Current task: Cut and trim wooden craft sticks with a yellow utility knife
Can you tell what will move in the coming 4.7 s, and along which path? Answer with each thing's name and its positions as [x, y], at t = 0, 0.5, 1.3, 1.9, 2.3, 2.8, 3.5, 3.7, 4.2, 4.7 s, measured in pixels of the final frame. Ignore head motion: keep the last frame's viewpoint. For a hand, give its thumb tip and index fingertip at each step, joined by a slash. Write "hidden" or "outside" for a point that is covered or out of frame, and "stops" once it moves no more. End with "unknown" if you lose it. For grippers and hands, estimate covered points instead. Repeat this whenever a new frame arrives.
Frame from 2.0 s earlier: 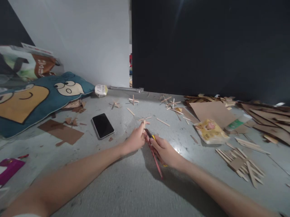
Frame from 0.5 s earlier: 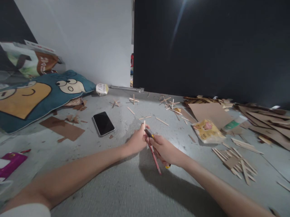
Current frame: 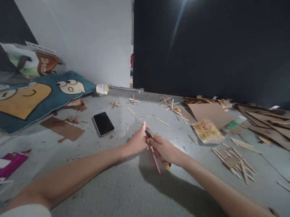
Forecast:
yellow and black utility knife: [155, 140] [155, 141] [156, 142] [156, 143] [156, 144] [159, 147] [165, 150] [166, 151] [164, 146] [168, 145]
wooden craft stick: [145, 127] [146, 127] [146, 127] [147, 127] [147, 127] [148, 128] [151, 130] [151, 131] [151, 126] [152, 128]
left hand: [147, 141]/[150, 130] [149, 142]/[152, 129] [149, 140]/[153, 130] [149, 141]/[153, 127] [149, 141]/[152, 126] [149, 142]/[155, 129] [149, 141]/[158, 131] [149, 140]/[157, 132] [150, 132]/[151, 132] [150, 133]/[155, 129]

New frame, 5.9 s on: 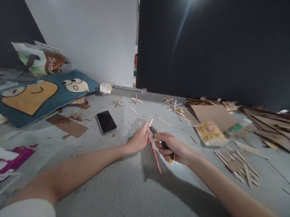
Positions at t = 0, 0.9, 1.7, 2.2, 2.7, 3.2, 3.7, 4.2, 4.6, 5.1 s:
yellow and black utility knife: [162, 143] [162, 145] [167, 126] [164, 129] [160, 132] [159, 135] stops
wooden craft stick: [150, 124] [151, 123] [153, 133] [149, 125] [147, 122] stops
left hand: [150, 130]/[153, 128] [150, 130]/[153, 128] [157, 135]/[159, 138] [155, 126]/[153, 129] [152, 124]/[149, 124] [151, 124]/[146, 122] [151, 125]/[147, 122] stops
right hand: [153, 136]/[154, 139] [153, 138]/[156, 142] [160, 129]/[163, 131] [155, 128]/[160, 134] [157, 135]/[157, 129] [158, 138]/[153, 128] stops

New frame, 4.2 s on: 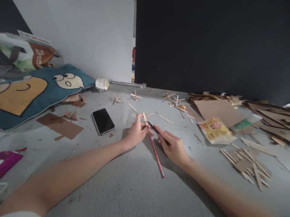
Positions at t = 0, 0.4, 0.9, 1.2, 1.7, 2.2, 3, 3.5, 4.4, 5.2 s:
red patterned pencil: [157, 156] [157, 156] [157, 156] [157, 156] [157, 156] [156, 156] [160, 171] stops
left hand: [152, 125]/[146, 121] [153, 125]/[146, 121] [153, 125]/[145, 121] [153, 125]/[146, 121] [152, 126]/[149, 119] [151, 127]/[149, 120] [149, 126]/[149, 121] [148, 127]/[150, 122] [146, 128]/[149, 121] [145, 129]/[150, 122]
right hand: [161, 136]/[154, 126] [160, 136]/[154, 126] [160, 137]/[154, 126] [160, 136]/[154, 126] [159, 137]/[153, 127] [158, 137]/[152, 127] [157, 138]/[151, 128] [158, 138]/[152, 128] [156, 138]/[150, 128] [157, 142]/[150, 129]

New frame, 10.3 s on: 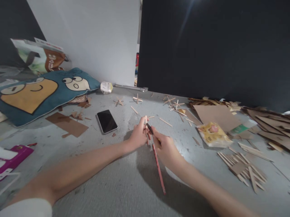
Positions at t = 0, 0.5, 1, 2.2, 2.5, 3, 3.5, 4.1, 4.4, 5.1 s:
yellow and black utility knife: [155, 137] [155, 134] [153, 138] [158, 153] [176, 121] [183, 130] [173, 136] [175, 139] [169, 142] [167, 144]
wooden craft stick: [146, 121] [145, 121] [147, 120] [151, 121] [153, 124] [157, 132] [158, 133] [147, 122] stops
left hand: [150, 130]/[150, 123] [151, 128]/[150, 121] [150, 127]/[151, 121] [155, 128]/[151, 124] [155, 128]/[152, 129] [155, 133]/[156, 133] [159, 134]/[158, 132] [154, 123]/[151, 127] [155, 128]/[151, 125] [155, 129]/[152, 126]
right hand: [154, 139]/[148, 129] [153, 135]/[147, 129] [147, 141]/[149, 130] [158, 154]/[163, 129] [174, 125]/[175, 114] [176, 123]/[174, 124] [164, 132]/[164, 130] [169, 136]/[167, 128] [164, 140]/[160, 128] [162, 142]/[157, 129]

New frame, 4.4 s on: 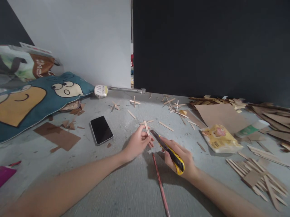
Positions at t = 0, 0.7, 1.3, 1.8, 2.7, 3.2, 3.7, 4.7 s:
yellow and black utility knife: [171, 154] [169, 156] [166, 159] [161, 161] [168, 156] [169, 157] [168, 158] [160, 168]
wooden craft stick: [147, 128] [148, 129] [149, 130] [149, 129] [150, 129] [150, 129] [150, 129] [153, 134]
left hand: [155, 135]/[150, 132] [154, 137]/[151, 132] [152, 139]/[152, 135] [154, 137]/[152, 133] [151, 138]/[155, 133] [151, 139]/[155, 134] [154, 138]/[155, 132] [153, 141]/[154, 146]
right hand: [166, 151]/[160, 138] [163, 153]/[156, 138] [162, 154]/[153, 142] [158, 156]/[150, 142] [162, 151]/[154, 142] [163, 151]/[155, 143] [162, 152]/[153, 143] [157, 162]/[151, 150]

